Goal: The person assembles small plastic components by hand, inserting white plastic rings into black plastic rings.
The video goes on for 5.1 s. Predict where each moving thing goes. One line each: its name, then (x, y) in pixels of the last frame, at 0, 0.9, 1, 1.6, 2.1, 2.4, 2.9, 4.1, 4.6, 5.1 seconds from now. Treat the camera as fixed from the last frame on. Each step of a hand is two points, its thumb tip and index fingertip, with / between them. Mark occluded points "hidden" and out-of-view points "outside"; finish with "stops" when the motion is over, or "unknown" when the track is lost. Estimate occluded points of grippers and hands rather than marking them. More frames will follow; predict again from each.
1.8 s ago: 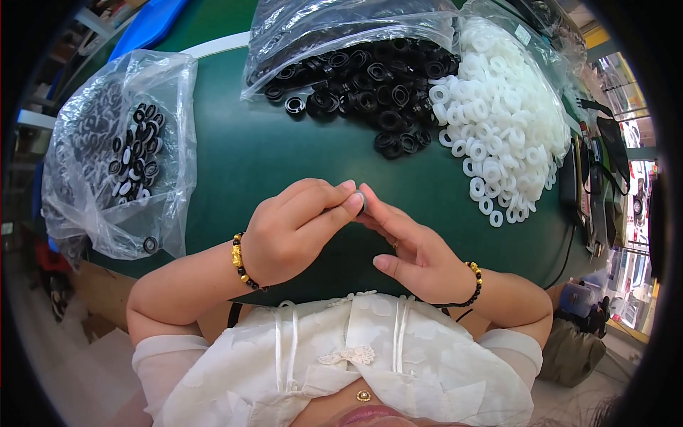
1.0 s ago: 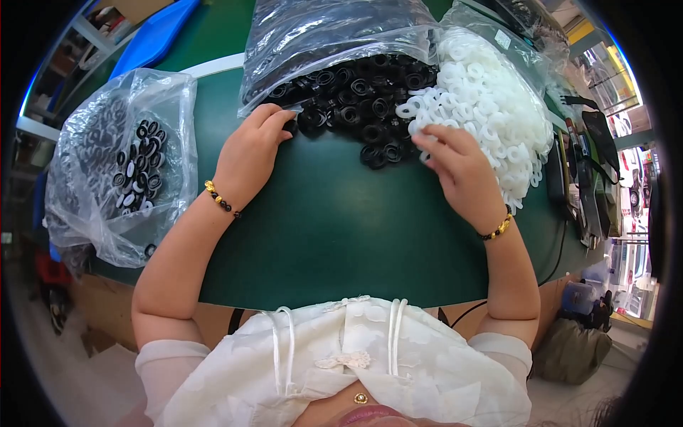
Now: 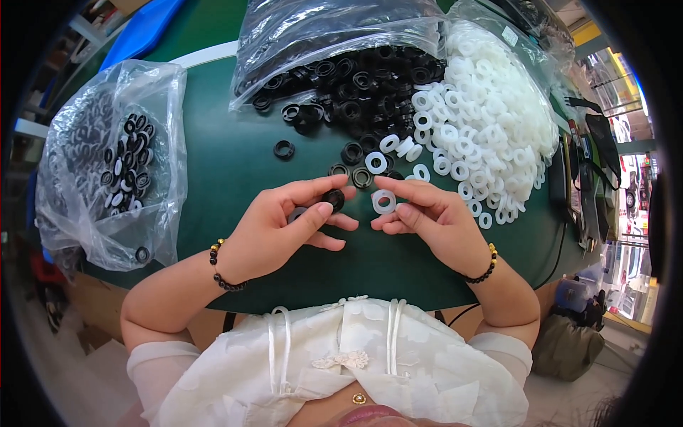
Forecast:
black and white assembled ring: (297, 213) hidden hidden hidden (283, 193) (285, 199) (287, 209) hidden hidden hidden
black plastic ring: (333, 200) (357, 240) (357, 241) (344, 223) (297, 184) hidden hidden hidden hidden hidden
white plastic ring: (384, 202) (366, 236) (365, 236) (349, 217) (298, 181) (296, 188) (292, 198) (293, 187) (292, 184) hidden
black plastic ring: (338, 172) (338, 172) (338, 172) (338, 172) (338, 172) (339, 172) (327, 189) (318, 173) (324, 170) (321, 177)
white plastic ring: hidden (411, 185) (411, 185) (411, 185) (413, 185) (413, 185) (407, 212) hidden (320, 236) (365, 222)
left hand: (328, 208)/(345, 180) (347, 253)/(353, 229) (346, 252)/(353, 229) (340, 229)/(338, 214) (292, 169)/(307, 161) (331, 187)/(332, 163) (328, 209)/(335, 182) (324, 183)/(329, 158) (325, 182)/(326, 161) (320, 192)/(326, 163)
right hand: (398, 208)/(377, 185) (371, 245)/(363, 230) (371, 245)/(362, 232) (360, 256)/(343, 231) (405, 209)/(398, 185) (421, 198)/(418, 176) (414, 196)/(413, 181) (335, 254)/(312, 224) (331, 250)/(324, 234) (373, 231)/(366, 211)

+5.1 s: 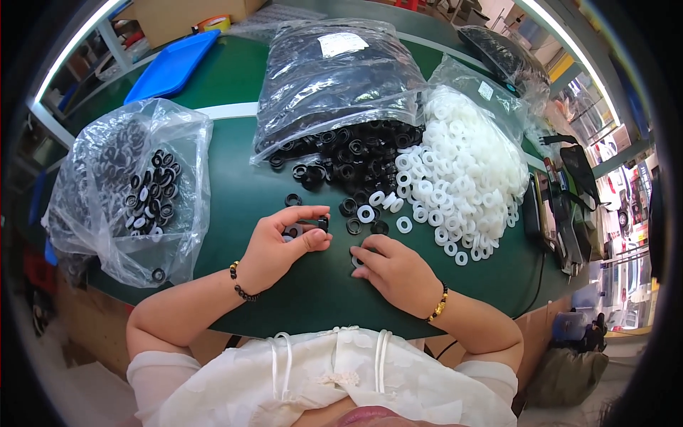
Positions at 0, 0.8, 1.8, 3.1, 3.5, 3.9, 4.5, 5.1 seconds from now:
black plastic ring: (322, 223) (341, 261) (263, 205) hidden hidden hidden hidden hidden
white plastic ring: (356, 260) (351, 259) (263, 204) hidden hidden hidden hidden hidden
black plastic ring: (293, 201) (293, 201) (293, 201) (337, 245) (340, 254) (345, 261) (349, 266) (337, 240)
white plastic ring: (403, 224) (403, 224) (403, 223) (352, 261) (352, 261) (354, 262) (357, 264) (343, 242)
left hand: (320, 235)/(326, 213) (338, 273)/(343, 247) (261, 172)/(272, 193) (331, 261)/(346, 233) (335, 269)/(346, 242) (340, 274)/(347, 253) (339, 279)/(346, 257) (333, 253)/(338, 227)
right hand: (364, 270)/(358, 253) (358, 273)/(350, 245) (412, 227)/(412, 216) (356, 273)/(349, 249) (357, 273)/(352, 248) (359, 276)/(352, 249) (358, 274)/(350, 252) (363, 292)/(347, 238)

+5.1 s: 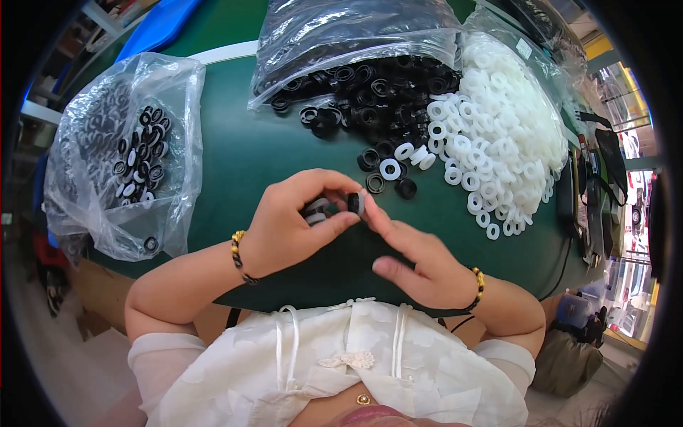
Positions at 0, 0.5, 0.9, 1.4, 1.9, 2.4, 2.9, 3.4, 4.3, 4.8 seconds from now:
black plastic ring: (375, 184) (373, 186) (360, 196) (343, 209) (327, 222) (354, 217) (370, 228) (371, 236) (350, 194) (322, 170)
white plastic ring: hidden (414, 164) (420, 189) (377, 229) (376, 234) (387, 218) (380, 227) (379, 232) (356, 194) (323, 167)
left hand: (348, 217)/(355, 186) (353, 193)/(368, 178) (351, 209)/(358, 200) (332, 218)/(344, 210) (330, 239)/(333, 199) (341, 234)/(357, 208) (356, 242)/(369, 213) (359, 247)/(371, 223) (343, 213)/(349, 184) (312, 150)/(328, 152)
right hand: (381, 264)/(365, 200) (428, 186)/(418, 164) (431, 193)/(424, 168) (397, 244)/(383, 233) (389, 246)/(378, 224) (393, 229)/(380, 203) (382, 243)/(377, 209) (386, 241)/(375, 219) (379, 263)/(374, 190) (437, 180)/(428, 164)

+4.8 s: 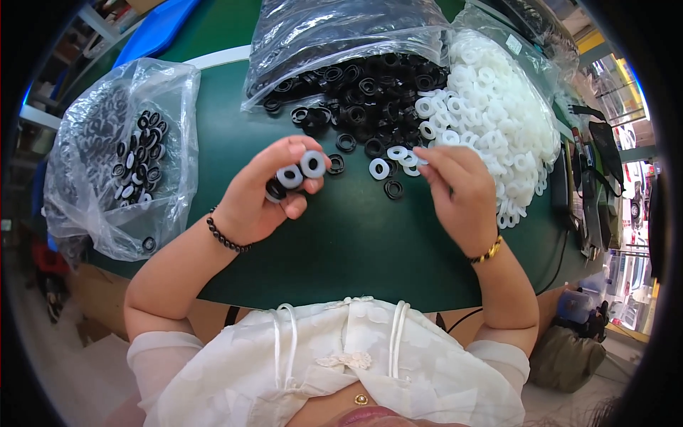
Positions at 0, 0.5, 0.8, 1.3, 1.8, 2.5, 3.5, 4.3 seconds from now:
black plastic ring: (335, 164) (335, 161) (342, 179) (356, 215) (355, 215) (358, 217) (299, 156) hidden
white plastic ring: (397, 154) (407, 161) (412, 176) (365, 212) (365, 213) (367, 216) (300, 154) hidden
black plastic ring: (346, 143) (346, 143) (333, 157) (328, 159) (328, 159) (328, 159) (328, 159) (328, 185)
white plastic ring: hidden hidden hidden (411, 167) (411, 167) (411, 167) (411, 166) (388, 205)
left hand: (302, 147)/(318, 149) (329, 180)/(347, 162) (327, 189)/(342, 172) (355, 235)/(356, 204) (352, 230)/(353, 206) (355, 230)/(353, 206) (284, 140)/(306, 132) (336, 190)/(332, 176)
right hand: (427, 174)/(417, 158) (412, 171)/(417, 163) (412, 185)/(408, 160) (368, 229)/(357, 197) (371, 224)/(359, 199) (370, 229)/(362, 207) (420, 191)/(411, 168) (401, 216)/(384, 195)

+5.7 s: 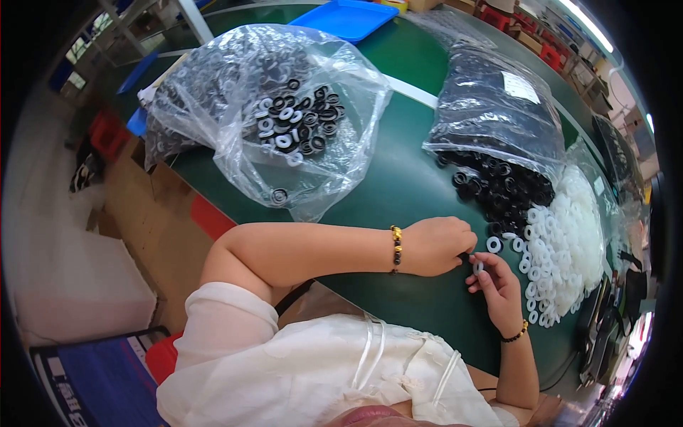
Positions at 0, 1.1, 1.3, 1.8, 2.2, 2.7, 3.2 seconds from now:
black plastic ring: (465, 256) (481, 269) (475, 275) (471, 235) hidden hidden hidden
white plastic ring: (478, 268) (476, 273) (476, 275) (468, 235) hidden hidden hidden
black and white assembled ring: (493, 244) (493, 244) (493, 244) (493, 244) (493, 245) (481, 256) hidden
left hand: (456, 263)/(463, 254) (464, 281)/(481, 259) (459, 281)/(473, 267) (458, 245)/(471, 226) (471, 247)/(488, 241) (461, 253)/(473, 256) (476, 263)/(485, 260)
right hand: (480, 273)/(476, 255) (473, 283)/(476, 261) (469, 290)/(474, 265) (491, 278)/(494, 251) (523, 270)/(523, 259) (518, 266)/(521, 254) (522, 278)/(521, 247)

